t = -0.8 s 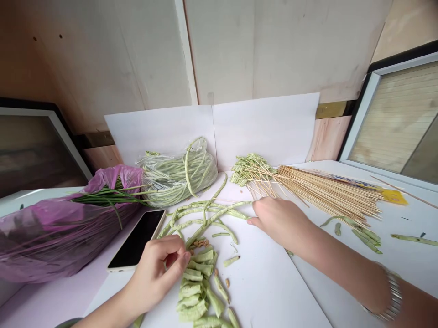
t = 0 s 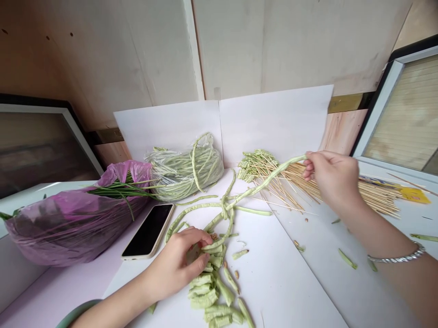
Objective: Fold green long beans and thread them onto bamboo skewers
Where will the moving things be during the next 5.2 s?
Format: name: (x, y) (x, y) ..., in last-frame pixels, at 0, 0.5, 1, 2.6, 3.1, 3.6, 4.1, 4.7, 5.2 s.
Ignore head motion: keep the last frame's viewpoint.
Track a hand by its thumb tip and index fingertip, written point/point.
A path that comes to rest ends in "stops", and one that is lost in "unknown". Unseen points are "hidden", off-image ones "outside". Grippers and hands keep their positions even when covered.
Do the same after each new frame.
green long bean: (257, 189) (250, 206) (247, 217) (248, 234) (244, 242) (247, 231) (256, 215) (249, 230) (239, 234)
left hand: (204, 255)/(213, 249) (204, 253)/(215, 244) (210, 253)/(206, 249) outside outside unknown
right hand: (306, 156)/(304, 162) (256, 192)/(254, 195) (219, 272)/(202, 248) (224, 305)/outside unknown

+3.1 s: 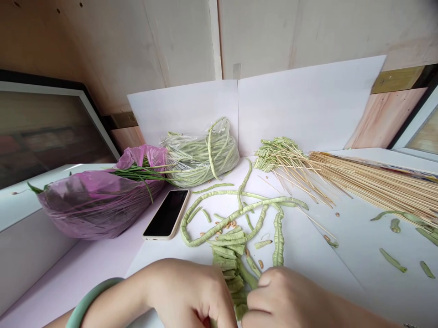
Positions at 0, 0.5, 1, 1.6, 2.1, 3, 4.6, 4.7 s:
green long bean: (279, 232) (286, 221) (292, 204) (284, 220) (279, 224) (290, 212) hidden (279, 223)

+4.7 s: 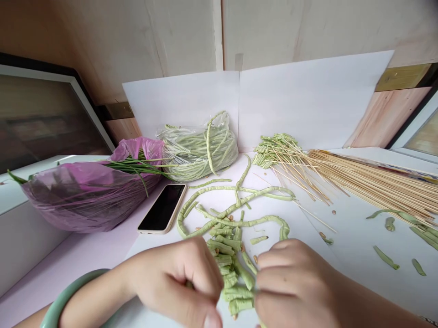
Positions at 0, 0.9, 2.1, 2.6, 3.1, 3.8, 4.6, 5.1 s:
green long bean: (276, 220) (270, 221) (263, 229) (264, 230) (266, 232) (243, 255) (260, 240) (250, 249)
right hand: (250, 306)/(286, 325) (242, 255)/(243, 264) (243, 279)/(256, 298) unknown

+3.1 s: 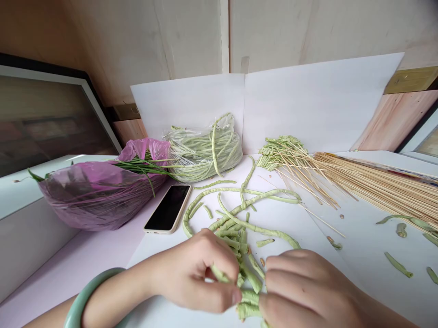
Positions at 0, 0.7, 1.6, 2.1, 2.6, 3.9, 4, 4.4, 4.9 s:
green long bean: (275, 234) (252, 257) (269, 242) (258, 251) (263, 266) (270, 258) (271, 257) (282, 277) (247, 279)
left hand: (248, 298)/(213, 290) (259, 282)/(243, 254) (251, 323)/(219, 312) (241, 258)/(225, 254) (260, 282)/(232, 255) outside (244, 302)/(214, 301) (242, 265)/(234, 256) (265, 299)/(244, 276)
right hand: (264, 296)/outside (265, 258)/(238, 245) (249, 294)/(272, 319) (248, 261)/(256, 260) (266, 259)/(245, 253) unknown

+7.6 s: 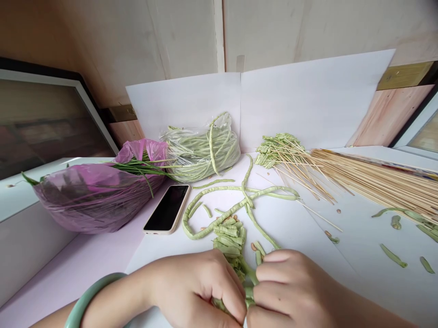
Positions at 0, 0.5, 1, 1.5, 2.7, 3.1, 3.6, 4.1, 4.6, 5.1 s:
green long bean: (268, 238) (262, 231) (278, 230) (252, 245) (249, 266) (283, 238) (264, 244) (250, 234) (264, 262) (295, 222)
left hand: outside/(217, 317) (257, 307)/(206, 299) (240, 255)/(226, 254) (260, 281)/(237, 248) (253, 280)/(234, 283) outside (240, 264)/(228, 268) (259, 292)/(234, 245) (251, 268)/(235, 266) (246, 263)/(236, 270)
right hand: (251, 308)/outside (262, 268)/(314, 285) (282, 238)/(280, 244) (257, 245)/(253, 245) (254, 256)/(267, 280) (251, 307)/outside (258, 248)/(256, 252) (262, 240)/(234, 219) (249, 265)/(254, 237) (250, 249)/(267, 282)

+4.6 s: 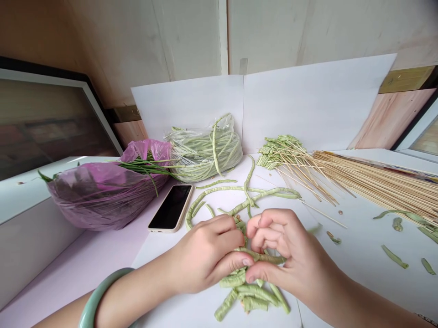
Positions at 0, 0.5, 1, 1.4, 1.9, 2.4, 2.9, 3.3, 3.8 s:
green long bean: (268, 259) (298, 221) (289, 224) (319, 230) (260, 251) (250, 246) (239, 302) (240, 309) (240, 265)
left hand: (256, 263)/(239, 263) (251, 259)/(241, 265) outside/(226, 327) (251, 263)/(239, 257) (254, 262)/(243, 258) (247, 251)/(238, 258) (258, 323)/(228, 324) (258, 327)/(224, 320) (265, 288)/(235, 288)
right hand: (253, 262)/(258, 234) (254, 246)/(270, 277) (266, 298)/outside (271, 243)/(243, 235) (261, 249)/(254, 253) (253, 242)/(260, 265) (248, 292)/(272, 322) (252, 306)/outside (266, 264)/(269, 296)

